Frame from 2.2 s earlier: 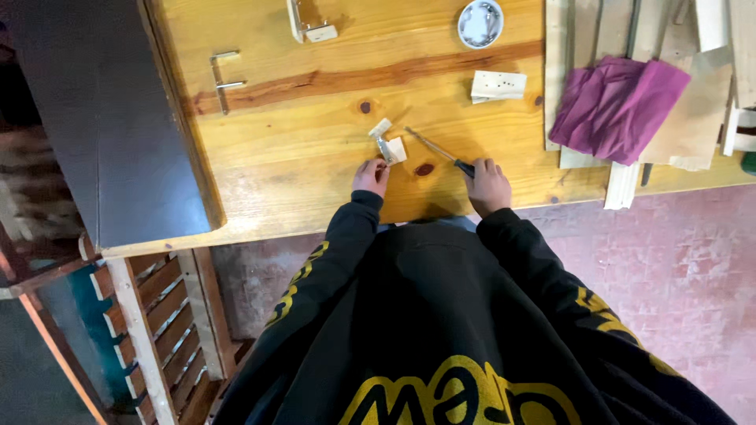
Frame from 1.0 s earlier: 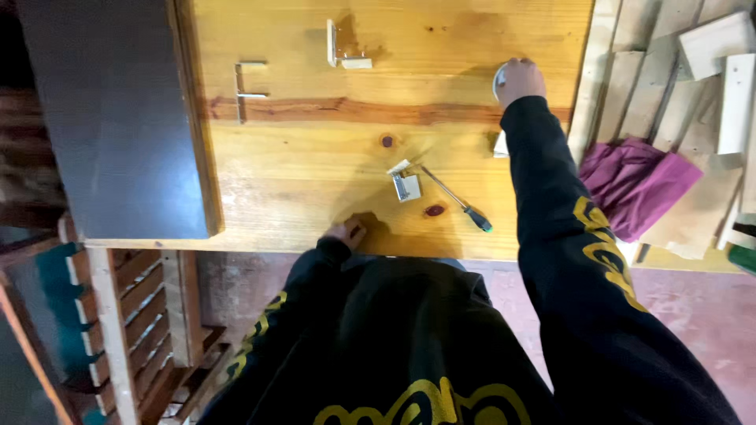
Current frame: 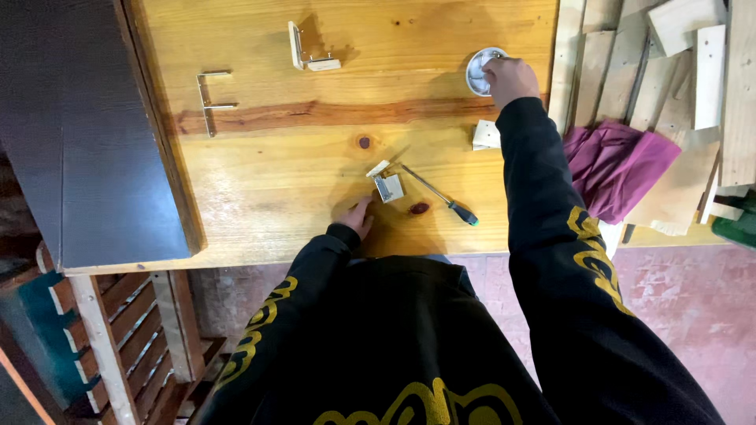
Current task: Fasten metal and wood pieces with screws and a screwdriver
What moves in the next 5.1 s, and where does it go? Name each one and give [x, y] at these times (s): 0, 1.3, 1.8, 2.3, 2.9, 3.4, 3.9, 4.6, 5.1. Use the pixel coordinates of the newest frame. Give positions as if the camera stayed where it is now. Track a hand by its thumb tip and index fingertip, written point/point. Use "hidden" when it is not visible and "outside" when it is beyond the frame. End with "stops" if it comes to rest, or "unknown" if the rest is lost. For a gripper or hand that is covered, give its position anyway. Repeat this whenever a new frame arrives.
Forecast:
small metal screw: hidden [424, 178] [394, 186] [388, 178] [383, 182] [379, 181] [378, 180] hidden hidden
left hand: [373, 216]/[373, 197] [380, 216]/[379, 185] [382, 218]/[376, 183] [381, 214]/[377, 183] [382, 220]/[377, 192] [383, 214]/[376, 195] [385, 208]/[386, 191] [382, 204]/[388, 196] [389, 217]/[392, 199]
right hand: [490, 71]/[484, 72] [418, 174]/[417, 173] [393, 191]/[396, 190] [388, 188]/[388, 188] [386, 185]/[386, 184] [374, 185]/[383, 184] [372, 187]/[384, 183] [377, 186]/[382, 184] [386, 185]/[387, 184]

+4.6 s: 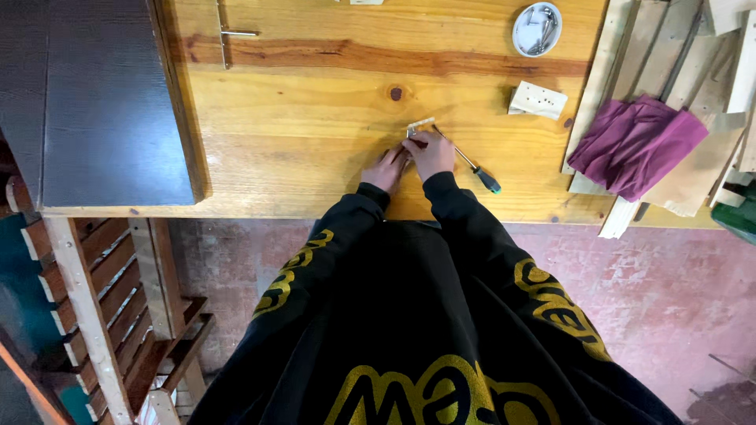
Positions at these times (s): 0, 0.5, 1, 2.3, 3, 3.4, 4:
left hand: [404, 162]/[411, 154] [408, 178]/[412, 159] [396, 166]/[401, 111] [402, 158]/[412, 119] [397, 155]/[414, 115] [397, 153]/[414, 114] [393, 158]/[413, 111]
right hand: [404, 141]/[409, 139] [412, 142]/[414, 140] [425, 154]/[427, 155] [419, 158]/[419, 153] [409, 155]/[411, 149] stops

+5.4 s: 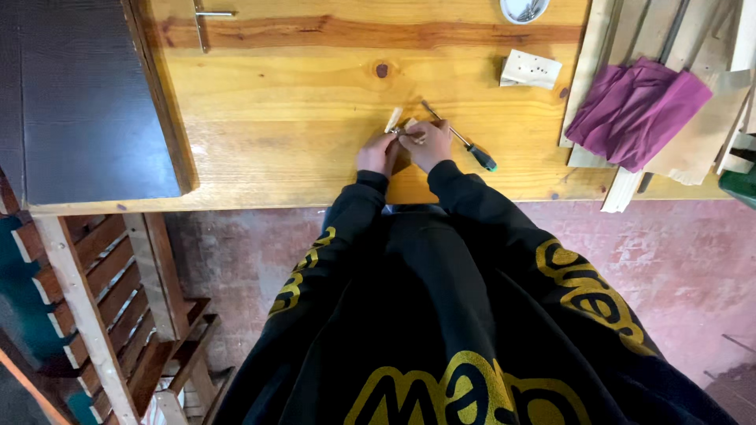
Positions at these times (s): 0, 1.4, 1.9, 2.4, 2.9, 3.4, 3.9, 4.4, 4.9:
screwdriver with black and green handle: [461, 137] [443, 163] [441, 158] [445, 156] [446, 155] [439, 155] [425, 146] [424, 133] [420, 130]
right hand: [401, 142]/[410, 135] [448, 176]/[454, 164] [451, 173]/[459, 164] [454, 171]/[462, 164] [453, 169]/[462, 161] [450, 165]/[449, 149] [436, 145]/[429, 152] [431, 156]/[431, 143] [433, 154]/[432, 138]

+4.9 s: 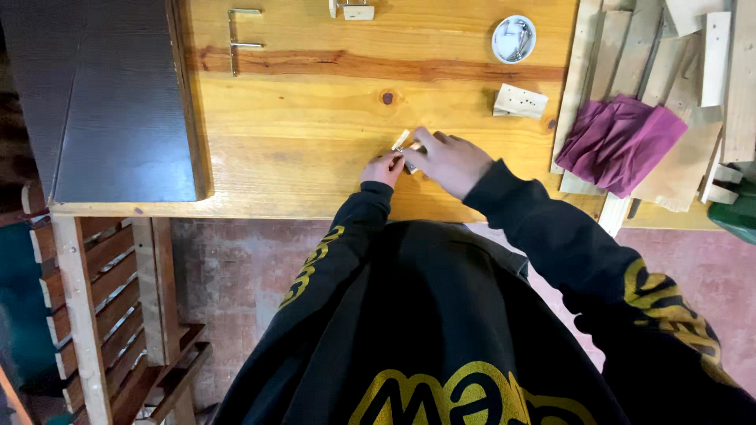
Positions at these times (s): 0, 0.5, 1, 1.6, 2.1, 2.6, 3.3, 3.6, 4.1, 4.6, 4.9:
screwdriver with black and green handle: [416, 150] [421, 153] [416, 156] [426, 144] [423, 156] [418, 156] [421, 158] [421, 157] [421, 162] [422, 162] [427, 168]
right hand: [427, 170]/[425, 155] [419, 152]/[444, 156] [419, 168]/[416, 163] [418, 176]/[423, 138] [422, 159]/[431, 161] [423, 169]/[423, 165] [430, 170]/[430, 165] [431, 161]/[434, 166] [430, 169]/[429, 174] [431, 170]/[436, 177] [433, 177]/[443, 181]

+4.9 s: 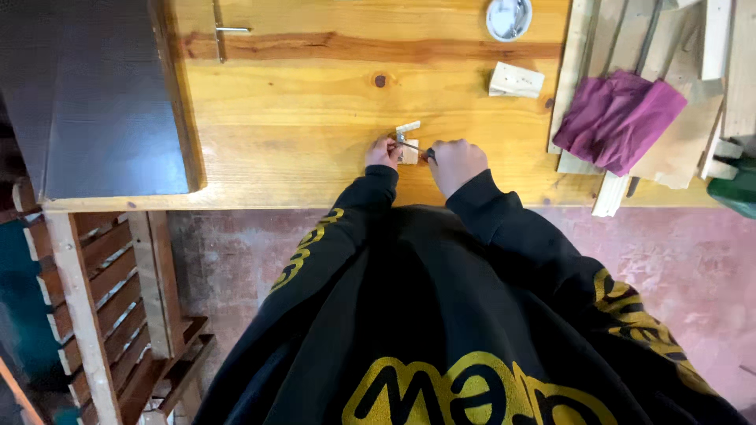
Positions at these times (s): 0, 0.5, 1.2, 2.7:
screwdriver with black and green handle: [425, 152] [491, 152] [474, 143] [474, 143]
metal bracket with two small wood blocks: [406, 143] [404, 139] [404, 143] [344, 93]
left hand: [407, 144]/[397, 139] [400, 148]/[388, 117] [406, 128]/[406, 119] [344, 109]/[340, 73]
right hand: [431, 161]/[441, 165] [494, 169]/[505, 172] [399, 179]/[414, 138] [353, 84]/[353, 78]

